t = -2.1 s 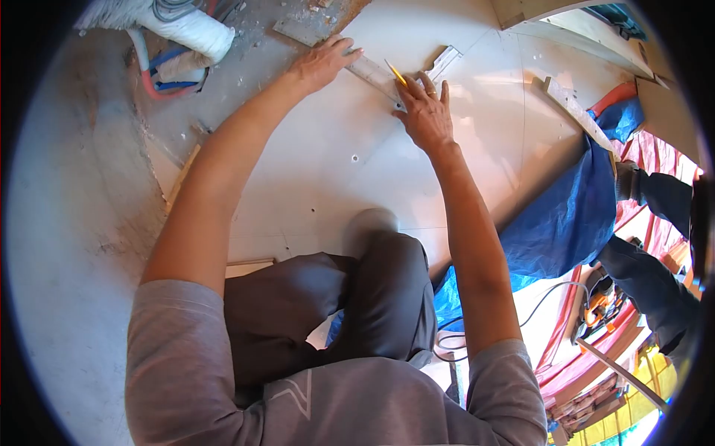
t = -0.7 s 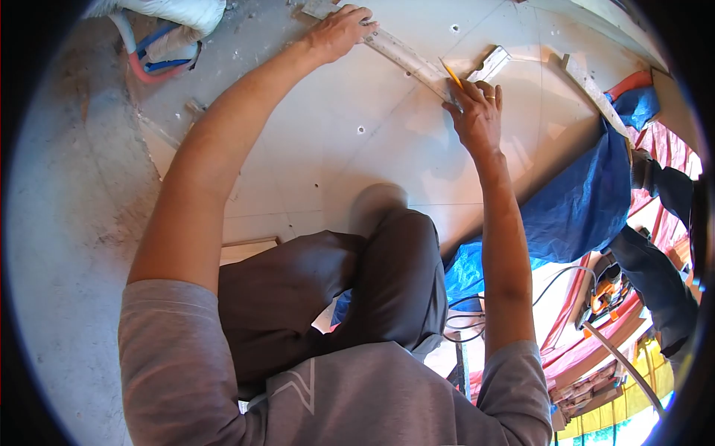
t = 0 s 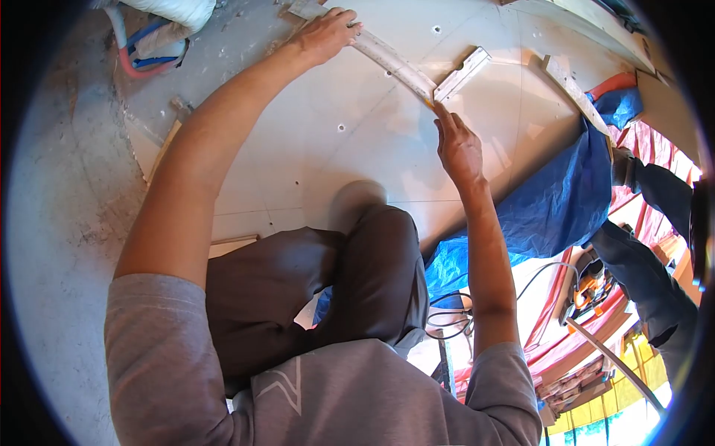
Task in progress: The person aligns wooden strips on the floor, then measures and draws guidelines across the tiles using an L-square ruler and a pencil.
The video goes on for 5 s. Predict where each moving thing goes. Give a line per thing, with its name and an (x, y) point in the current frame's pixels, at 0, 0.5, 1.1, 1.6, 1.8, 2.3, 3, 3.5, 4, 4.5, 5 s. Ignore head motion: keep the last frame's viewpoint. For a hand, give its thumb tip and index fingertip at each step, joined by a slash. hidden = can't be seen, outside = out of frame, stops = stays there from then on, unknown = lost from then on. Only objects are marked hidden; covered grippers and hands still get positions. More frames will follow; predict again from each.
metal L-square ruler: (393, 64) (390, 61) (392, 63) (391, 62) (391, 60) (389, 60) (387, 60) (389, 62) (416, 33) (417, 15) outside
yellow pencil: (431, 105) (445, 78) (423, 102) (422, 99) (430, 106) (416, 91) (415, 91) (444, 69) (471, 47) (490, 23) (508, 53)
left hand: (350, 42)/(359, 26) (352, 37)/(350, 33) (356, 28)/(350, 21) (354, 34)/(351, 25) (352, 31)/(349, 22) (352, 33)/(351, 24) (342, 42)/(356, 25) (344, 44)/(357, 26) (371, 6)/outside (388, 7)/outside outside
right hand: (441, 124)/(436, 101) (424, 104)/(435, 82) (432, 120)/(424, 101) (436, 113)/(427, 99) (440, 117)/(432, 104) (435, 104)/(420, 89) (438, 103)/(424, 92) (445, 99)/(434, 78) (445, 78)/(466, 53) (446, 48)/(477, 30) (466, 58)/(490, 51)

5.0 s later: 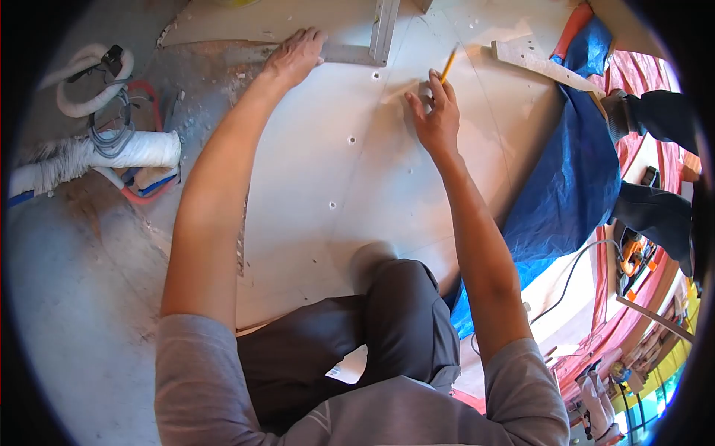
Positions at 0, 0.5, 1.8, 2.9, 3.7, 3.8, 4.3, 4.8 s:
metal L-square ruler: (342, 54) (351, 24) (347, 70) (341, 83) (340, 81) (340, 82) (340, 82) (334, 81)
yellow pencil: (448, 67) (436, 61) (386, 103) (373, 118) (375, 117) (373, 117) (372, 118) (385, 117)
left hand: (318, 55)/(322, 38) (329, 25)/(340, 15) (313, 71)/(331, 60) (306, 82)/(326, 71) (306, 82)/(326, 71) (305, 82)/(326, 71) (306, 83)/(326, 71) (301, 89)/(323, 74)
right hand: (410, 95)/(431, 74) (401, 89)/(419, 71) (357, 141)/(381, 110) (348, 157)/(371, 126) (351, 156)/(371, 126) (350, 156)/(370, 126) (350, 157)/(369, 128) (365, 149)/(378, 122)

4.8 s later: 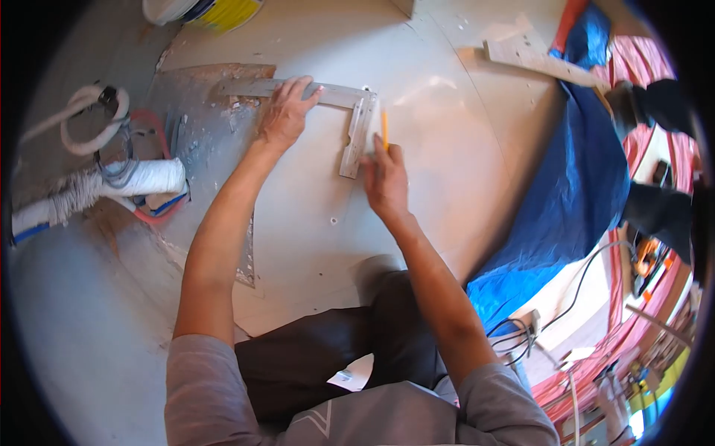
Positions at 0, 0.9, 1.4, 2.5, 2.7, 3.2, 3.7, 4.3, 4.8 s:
metal L-square ruler: (332, 95) (328, 95) (328, 96) (327, 99) (352, 106) (354, 100) stops
yellow pencil: (384, 128) (372, 87) (356, 86) (392, 98) (419, 107) (427, 107) (427, 108) (426, 95) (414, 100)
left hand: (300, 105)/(321, 89) (322, 112)/(317, 91) (318, 112)/(315, 91) (314, 110)/(309, 86) (342, 114)/(333, 89) (316, 105)/(308, 87) stops
right hand: (367, 162)/(377, 135) (388, 88)/(384, 86) (377, 84)/(371, 86) (364, 142)/(384, 109) (379, 150)/(409, 115) (386, 146)/(417, 115) (386, 146)/(418, 116) (423, 131)/(424, 105) (436, 103)/(424, 95)

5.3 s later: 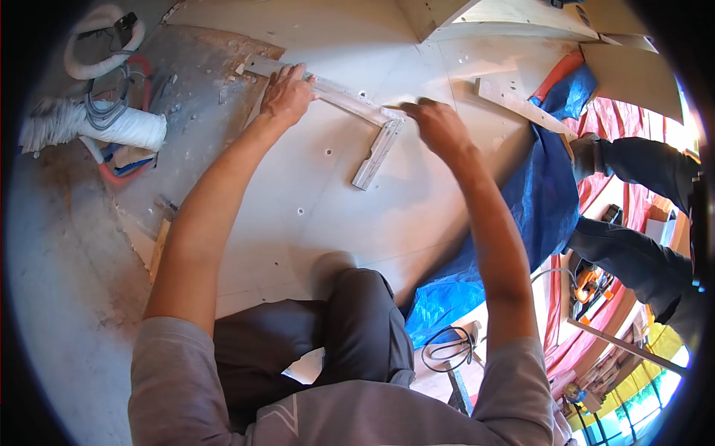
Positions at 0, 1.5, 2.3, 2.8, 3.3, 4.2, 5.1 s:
metal L-square ruler: (351, 101) (422, 412) (422, 424) (401, 410) hidden hidden outside
yellow pencil: (397, 107) hidden hidden hidden hidden hidden (370, 377)
left hand: (315, 95)/(313, 78) (230, 318)/(218, 298) outside outside outside (273, 367)/(280, 365) (293, 400)/(302, 395)
right hand: (420, 113)/(405, 109) (454, 325)/(449, 318) (471, 355)/(468, 350) (461, 362)/(459, 359) (446, 362)/(446, 358) (418, 373)/(426, 373) (373, 385)/(381, 378)

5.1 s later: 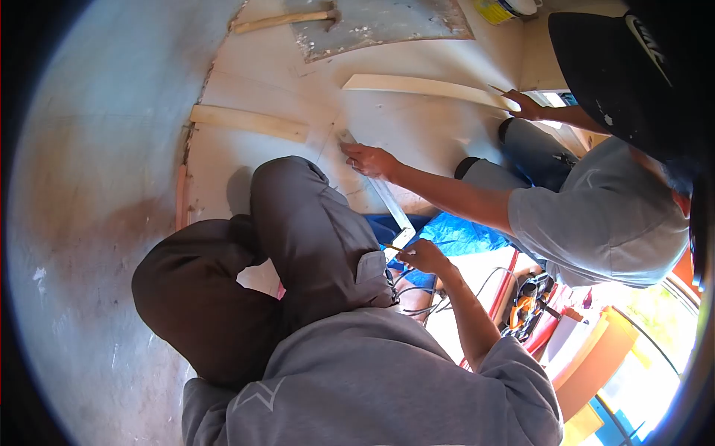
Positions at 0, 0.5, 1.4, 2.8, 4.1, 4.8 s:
yellow pencil: (394, 249) (387, 230) (186, 156) (389, 418) outside outside
left hand: (205, 294)/(215, 297) (153, 276)/(166, 271) (160, 189)/(149, 166) (256, 363)/(254, 336) (67, 275)/(71, 253) (60, 229)/(66, 206)
right hand: (397, 257)/(401, 258) (390, 245)/(390, 243) (204, 195)/(197, 153) outside/(379, 435) outside outside

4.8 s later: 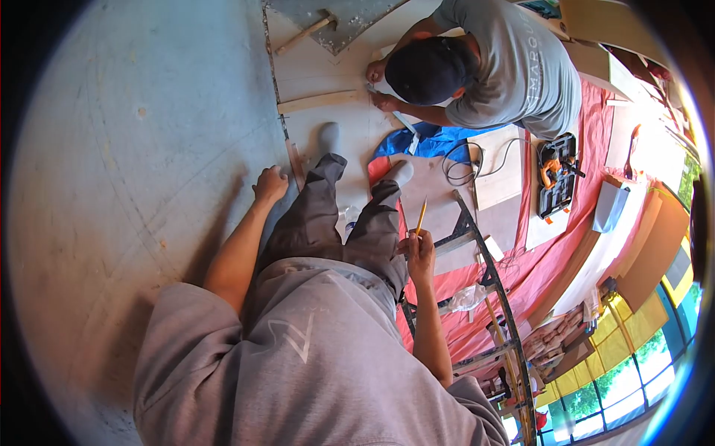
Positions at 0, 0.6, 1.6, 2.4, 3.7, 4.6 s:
yellow pencil: (421, 217) (430, 218) stops

